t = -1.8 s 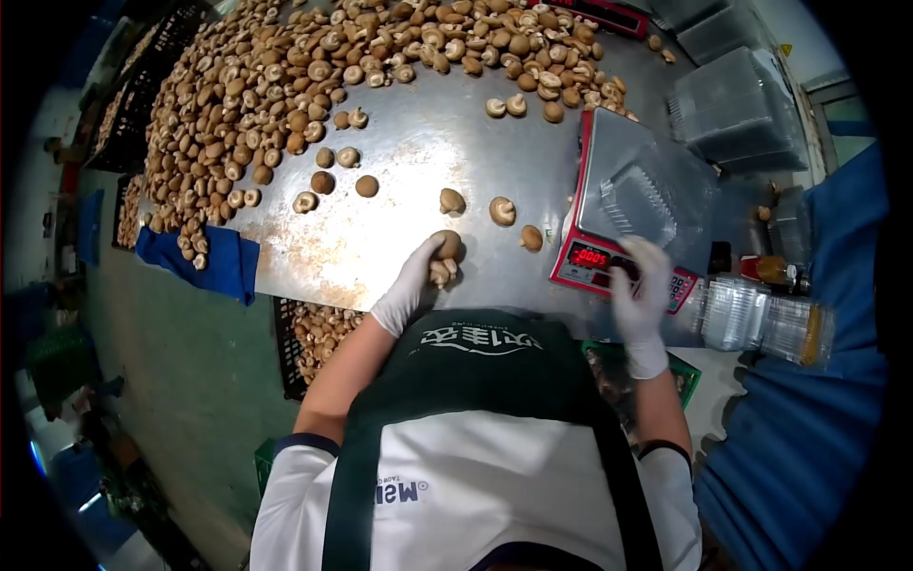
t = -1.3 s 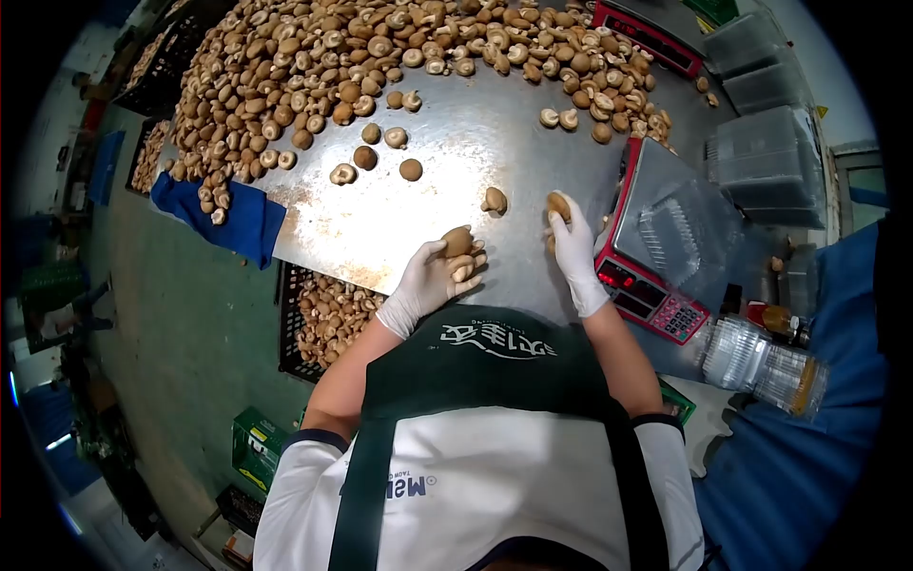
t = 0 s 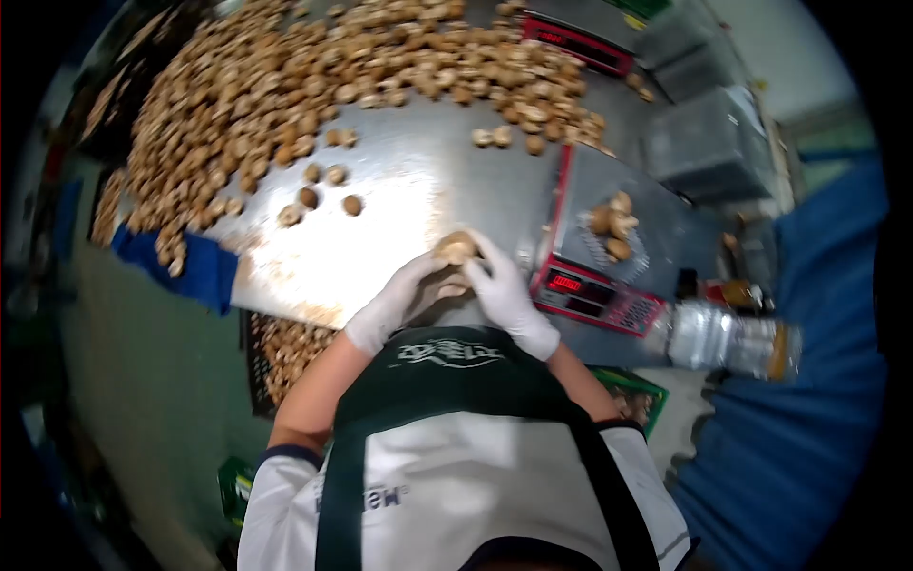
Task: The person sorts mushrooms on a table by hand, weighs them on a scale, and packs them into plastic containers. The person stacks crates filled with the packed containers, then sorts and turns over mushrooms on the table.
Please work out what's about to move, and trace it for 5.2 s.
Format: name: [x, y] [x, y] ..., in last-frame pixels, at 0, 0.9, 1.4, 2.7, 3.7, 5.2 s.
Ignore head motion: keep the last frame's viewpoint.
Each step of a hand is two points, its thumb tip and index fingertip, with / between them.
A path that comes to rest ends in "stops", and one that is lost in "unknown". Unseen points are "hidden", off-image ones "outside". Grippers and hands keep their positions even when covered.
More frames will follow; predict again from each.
left hand: [443, 257]/[464, 254] [362, 295]/[356, 279] [300, 226]/[272, 211] [279, 343]/[246, 326] [186, 245]/[166, 243] [295, 231]/[276, 201]
right hand: [466, 262]/[464, 229] [476, 207]/[473, 177] [339, 136]/[343, 110] [260, 336]/[255, 325] [320, 147]/[318, 133] [300, 133]/[295, 109]

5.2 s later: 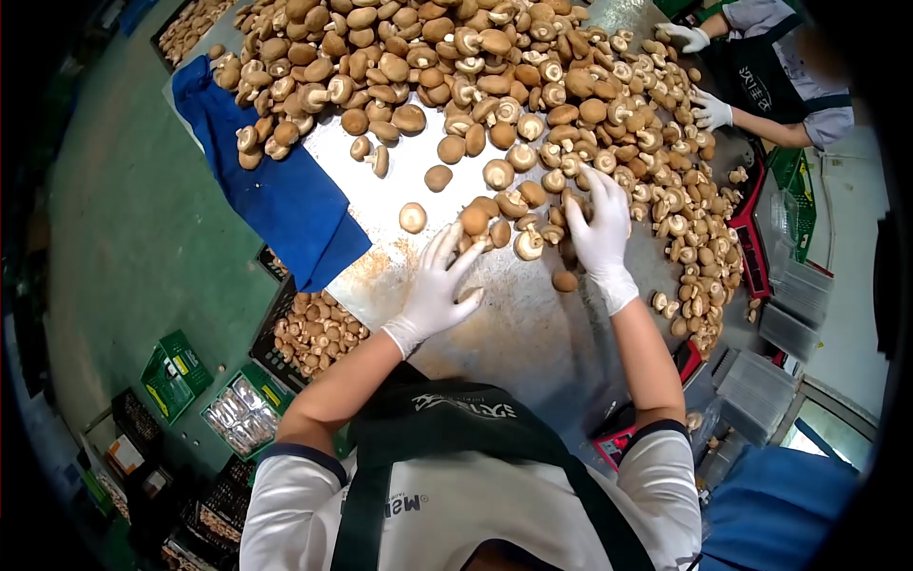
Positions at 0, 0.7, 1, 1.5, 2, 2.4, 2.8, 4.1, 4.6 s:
large handful of mushrooms: hidden [441, 322] [425, 328] [414, 324] [415, 324] [418, 316] [415, 307] [404, 304] [437, 318]
broad pale mushroom: hidden hidden hidden hidden hidden hidden hidden [409, 118] [499, 276]
left hand: [479, 290]/[483, 243] [429, 288]/[458, 274] [407, 284]/[441, 274] [396, 297]/[421, 284] [392, 295]/[426, 291] [381, 289]/[422, 280] [390, 282]/[425, 276] [376, 278]/[416, 274] [412, 292]/[456, 285]
right hand: [570, 200]/[586, 167] [484, 215]/[488, 189] [485, 201]/[492, 181] [454, 151]/[441, 134] [420, 227]/[417, 206] [470, 164]/[452, 163] [432, 223]/[427, 194] [414, 127]/[410, 101] [515, 280]/[507, 261]

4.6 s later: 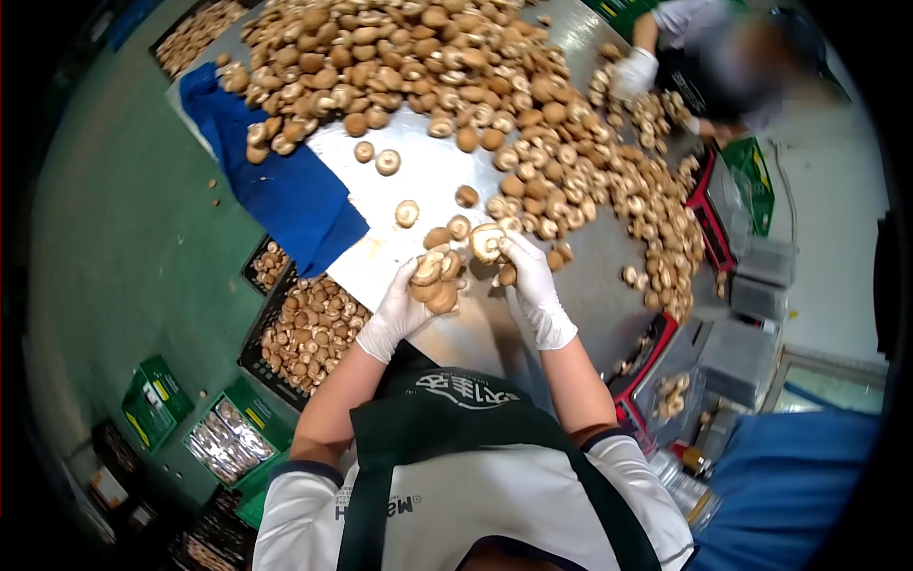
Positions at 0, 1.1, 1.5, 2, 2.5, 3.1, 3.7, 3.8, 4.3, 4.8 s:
large handful of mushrooms: [437, 280] [355, 401] [453, 353] [709, 426] [696, 399] hidden hidden hidden hidden hidden
handful of mushrooms: hidden hidden hidden hidden hidden [569, 207] [475, 291] [469, 293] [467, 282] [481, 306]
broad pale mushroom: [488, 241] [228, 300] hidden hidden hidden hidden hidden hidden hidden hidden
left hand: [414, 256]/[451, 251] [338, 390]/[355, 370] [440, 352]/[444, 317] [699, 439]/[729, 415] [641, 398]/[660, 375] [502, 283]/[508, 279] [473, 260]/[488, 266] [470, 268]/[485, 272] [462, 261]/[475, 256] [475, 275]/[496, 296]
right hand: [502, 242]/[493, 229] [241, 280]/[239, 258] [475, 344]/[476, 307] [709, 432]/[717, 418] [713, 393]/[723, 377] [556, 212]/[564, 197] [493, 257]/[489, 255] [505, 239]/[503, 239] [537, 179]/[532, 177] [512, 273]/[511, 266]

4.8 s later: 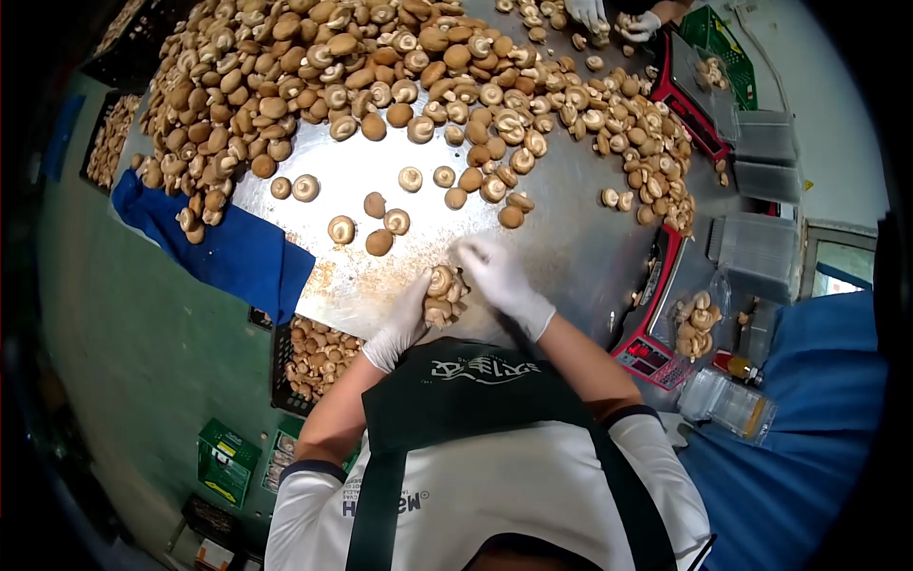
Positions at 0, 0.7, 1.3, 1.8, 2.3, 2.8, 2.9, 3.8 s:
handful of mushrooms: [444, 295] [485, 305] [589, 365] [705, 367] [707, 358] hidden hidden hidden
brown mushroom with pale stem: hidden [548, 261] [628, 351] [711, 390] hidden hidden hidden hidden
left hand: [426, 267]/[457, 279] [479, 290]/[488, 252] [607, 363]/[598, 319] [706, 382]/[718, 337] [700, 360]/[732, 350] [699, 350]/[719, 344] [701, 347]/[722, 339] [696, 344]/[733, 318]
right hand: [462, 252]/[460, 243] [573, 261]/[538, 228] [658, 342]/[632, 314] [722, 398]/[725, 363] [715, 361]/[730, 349] [707, 363]/[715, 358] [706, 360]/[709, 355] [704, 359]/[718, 354]

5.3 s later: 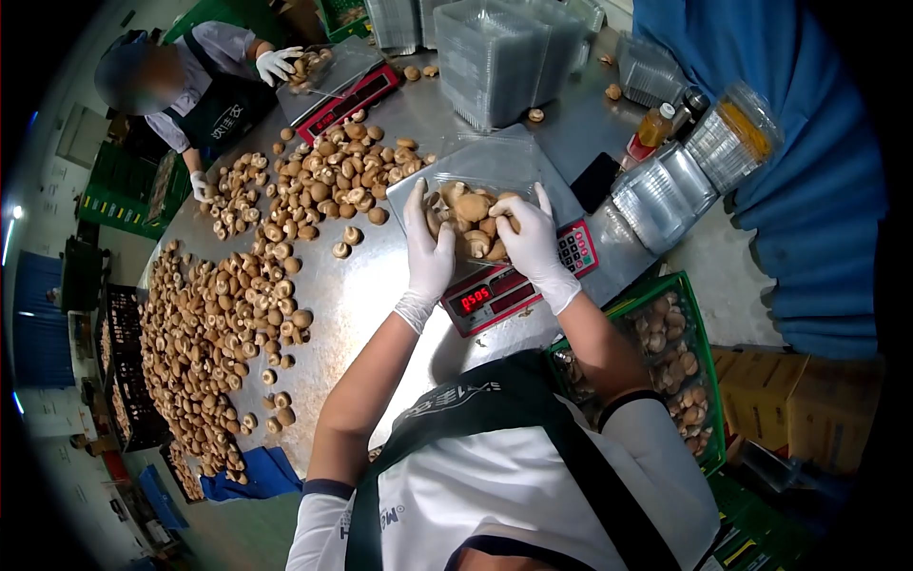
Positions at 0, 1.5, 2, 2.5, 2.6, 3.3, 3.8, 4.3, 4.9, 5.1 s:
brown mushroom: [472, 207] [476, 226] [366, 441] [340, 507] hidden hidden hidden hidden hidden hidden
left hand: [445, 226]/[422, 183] [456, 229]/[459, 201] [356, 430]/[365, 422] [329, 513]/[331, 505] [312, 522]/[323, 512] [402, 517]/[405, 511] [307, 552]/[298, 533] [298, 567]/[281, 548] outside/[301, 561] [318, 570]/[305, 558]
right hand: [498, 216]/[499, 212] [496, 229]/[498, 208] [421, 397]/[416, 389] [382, 428]/[371, 420] [378, 433]/[368, 426] [371, 475]/[369, 477] [379, 457]/[376, 461] [344, 478]/[340, 481] [313, 483]/[308, 493] [306, 478]/[302, 489]

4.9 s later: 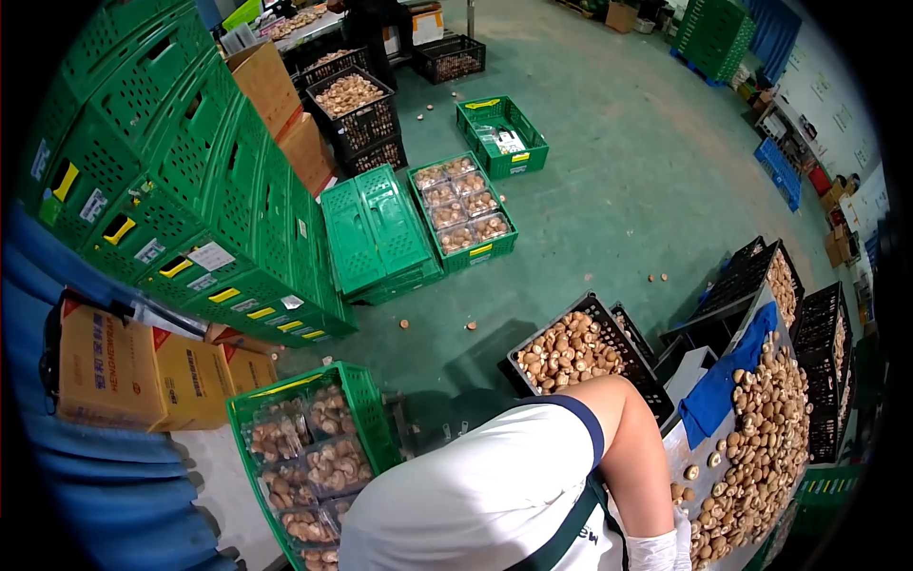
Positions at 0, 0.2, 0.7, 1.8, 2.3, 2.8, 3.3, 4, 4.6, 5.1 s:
left hand: outside outside [671, 522]/[671, 527] [648, 455]/[646, 459] stops
right hand: [658, 515]/[669, 493] [662, 520]/[673, 499] [656, 526]/[663, 508] [619, 509]/[621, 496] [616, 506]/[618, 495] [613, 506]/[614, 494] [617, 503]/[619, 492] [675, 533]/[675, 533] [660, 510]/[663, 508] [643, 478]/[647, 474]

